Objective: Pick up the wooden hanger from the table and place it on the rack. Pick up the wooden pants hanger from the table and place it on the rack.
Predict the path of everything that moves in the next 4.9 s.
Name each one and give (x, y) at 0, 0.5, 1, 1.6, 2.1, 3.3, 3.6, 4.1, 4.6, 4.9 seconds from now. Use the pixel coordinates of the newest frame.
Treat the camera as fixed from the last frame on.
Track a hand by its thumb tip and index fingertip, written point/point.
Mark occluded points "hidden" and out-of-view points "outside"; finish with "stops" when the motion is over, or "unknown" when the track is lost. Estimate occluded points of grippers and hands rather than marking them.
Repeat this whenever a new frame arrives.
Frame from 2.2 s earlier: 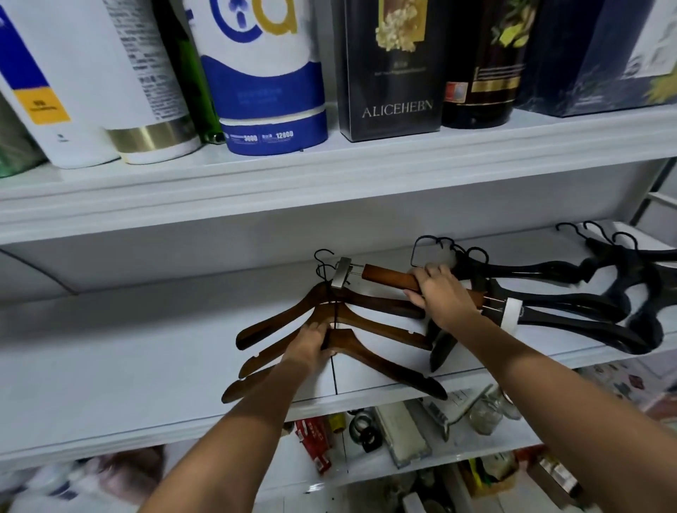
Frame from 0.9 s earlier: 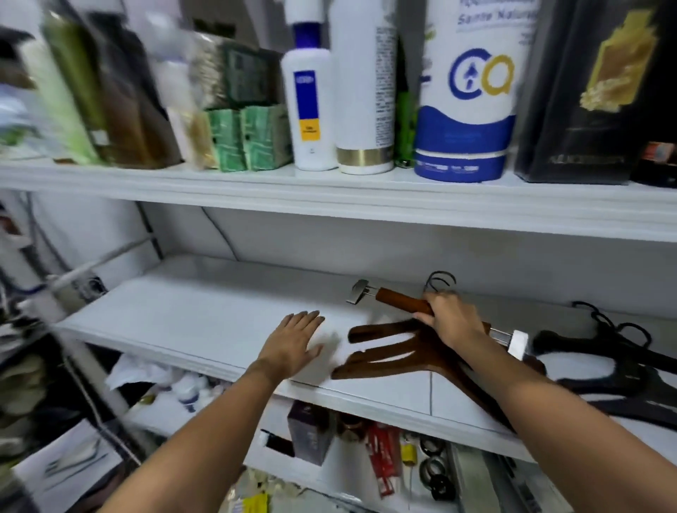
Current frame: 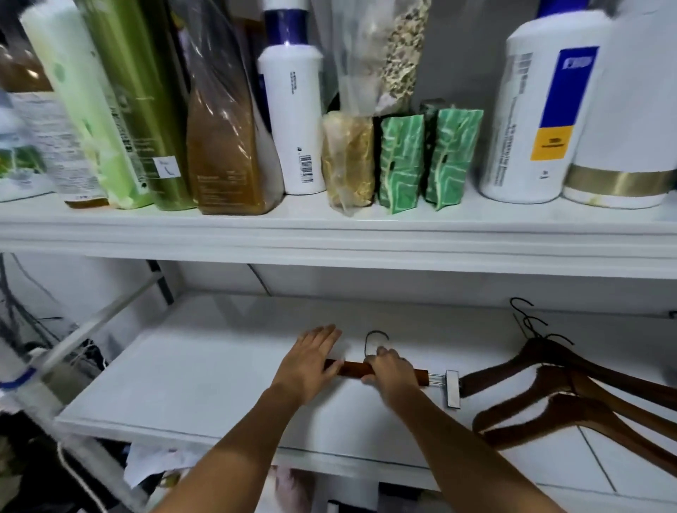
wooden pants hanger with metal clips: (372, 372) (366, 375) (363, 358) (363, 358) hidden hidden hidden hidden hidden hidden
left hand: (343, 355)/(339, 323) (346, 341)/(345, 311) (534, 374)/(532, 338) outside unknown
right hand: (363, 372)/(369, 359) (365, 372)/(371, 345) (612, 383)/(610, 355) outside unknown

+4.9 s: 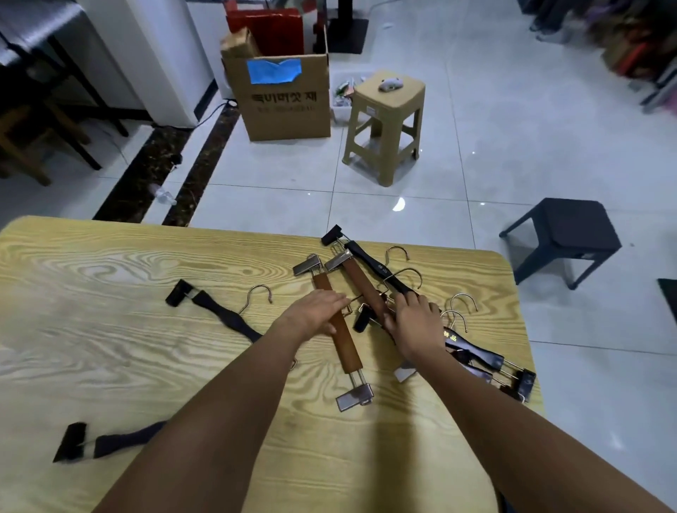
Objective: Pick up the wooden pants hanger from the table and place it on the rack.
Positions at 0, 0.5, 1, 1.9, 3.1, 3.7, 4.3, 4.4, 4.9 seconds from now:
lighter wooden pants hanger with metal clips: (338, 325) (336, 325) (334, 330) (328, 320) outside hidden hidden hidden hidden
dark wooden pants hanger with metal clips: (370, 298) (370, 296) (384, 285) (395, 295) (66, 496) hidden hidden hidden hidden
left hand: (331, 328)/(349, 295) (332, 319)/(354, 303) (332, 327)/(352, 299) (329, 322)/(331, 299) outside unknown
right hand: (386, 310)/(397, 294) (380, 315)/(383, 288) (401, 314)/(400, 270) (392, 304)/(407, 297) outside/(112, 496) unknown

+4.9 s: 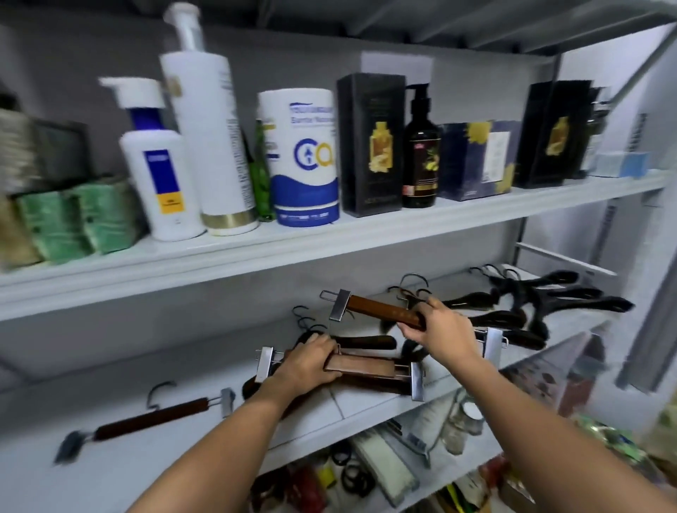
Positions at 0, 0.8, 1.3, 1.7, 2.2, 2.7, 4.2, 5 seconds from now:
lighter wooden pants hanger with metal clips: (341, 363) (181, 438) (134, 454) (128, 455) (138, 445) (138, 439) stops
dark wooden pants hanger with metal clips: (408, 317) (279, 353) (226, 373) (201, 394) (200, 401) (168, 431) (140, 453) hidden
left hand: (341, 370)/(336, 350) (182, 445)/(174, 423) (135, 462)/(132, 436) (136, 460)/(137, 443) (146, 451)/(145, 429) (43, 426)/(59, 409) (129, 414)/(137, 381) (381, 348)/(386, 308)
right hand: (397, 322)/(412, 313) (263, 358)/(284, 349) (210, 379)/(235, 367) (185, 401)/(211, 388) (186, 407)/(211, 394) (156, 443)/(180, 421) (147, 422)/(161, 383) (422, 353)/(435, 322)

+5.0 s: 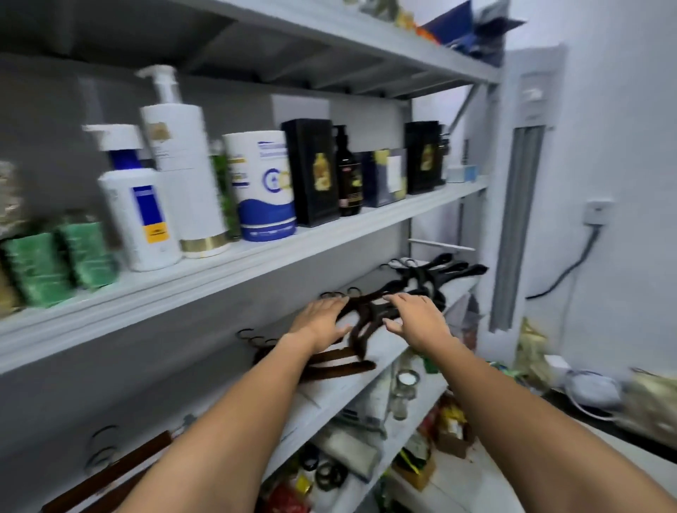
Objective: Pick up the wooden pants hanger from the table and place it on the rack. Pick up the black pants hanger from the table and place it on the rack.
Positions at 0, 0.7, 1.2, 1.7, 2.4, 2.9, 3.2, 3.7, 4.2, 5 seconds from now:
black pants hanger with clips: hidden outside outside outside outside outside outside outside outside (644, 336)
left hand: (353, 322)/(347, 294) outside/(675, 328) outside outside outside outside outside outside outside (635, 341)/(632, 332)
right hand: (382, 318)/(383, 295) outside outside outside outside outside outside outside outside outside

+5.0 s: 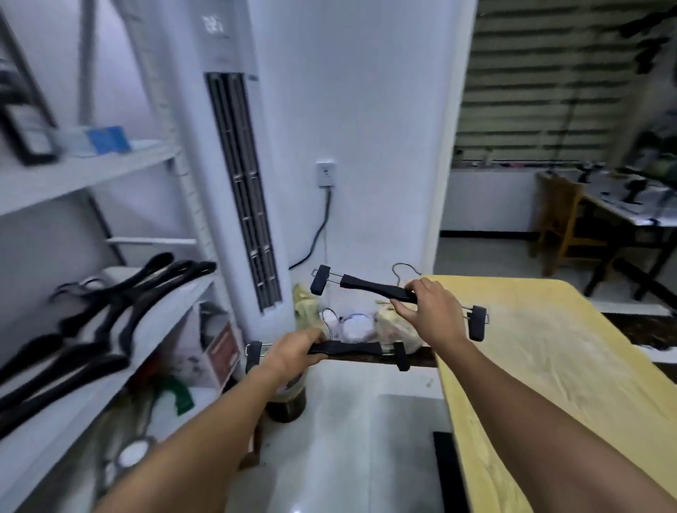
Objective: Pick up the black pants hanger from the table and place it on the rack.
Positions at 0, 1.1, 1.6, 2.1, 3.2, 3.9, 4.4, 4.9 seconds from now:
black pants hanger with clips: (329, 348) outside hidden hidden hidden hidden hidden hidden
black pants hanger with clips: (398, 294) outside hidden hidden hidden hidden hidden hidden
left hand: (325, 353)/(323, 340) outside unknown
right hand: (393, 303)/(409, 299) outside unknown

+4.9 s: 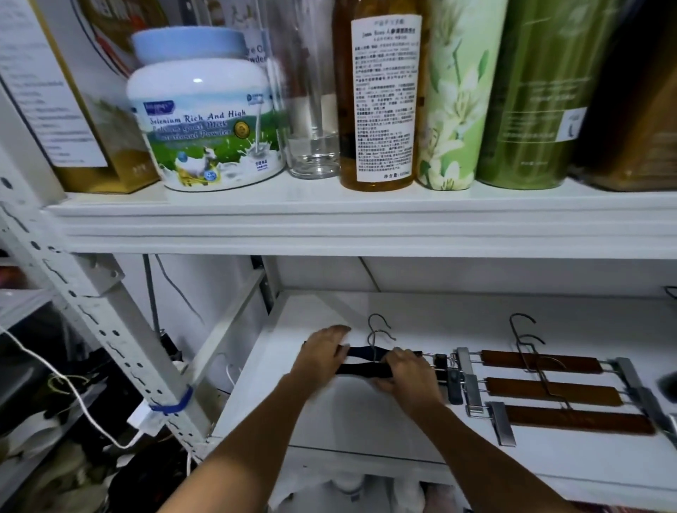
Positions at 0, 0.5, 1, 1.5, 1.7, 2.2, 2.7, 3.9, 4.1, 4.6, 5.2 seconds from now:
left hand: (348, 340)/(350, 323) (358, 361)/(353, 338) (398, 324)/(390, 302) outside outside unknown
right hand: (370, 371)/(382, 357) (377, 363)/(387, 341) (434, 333)/(438, 304) outside outside unknown

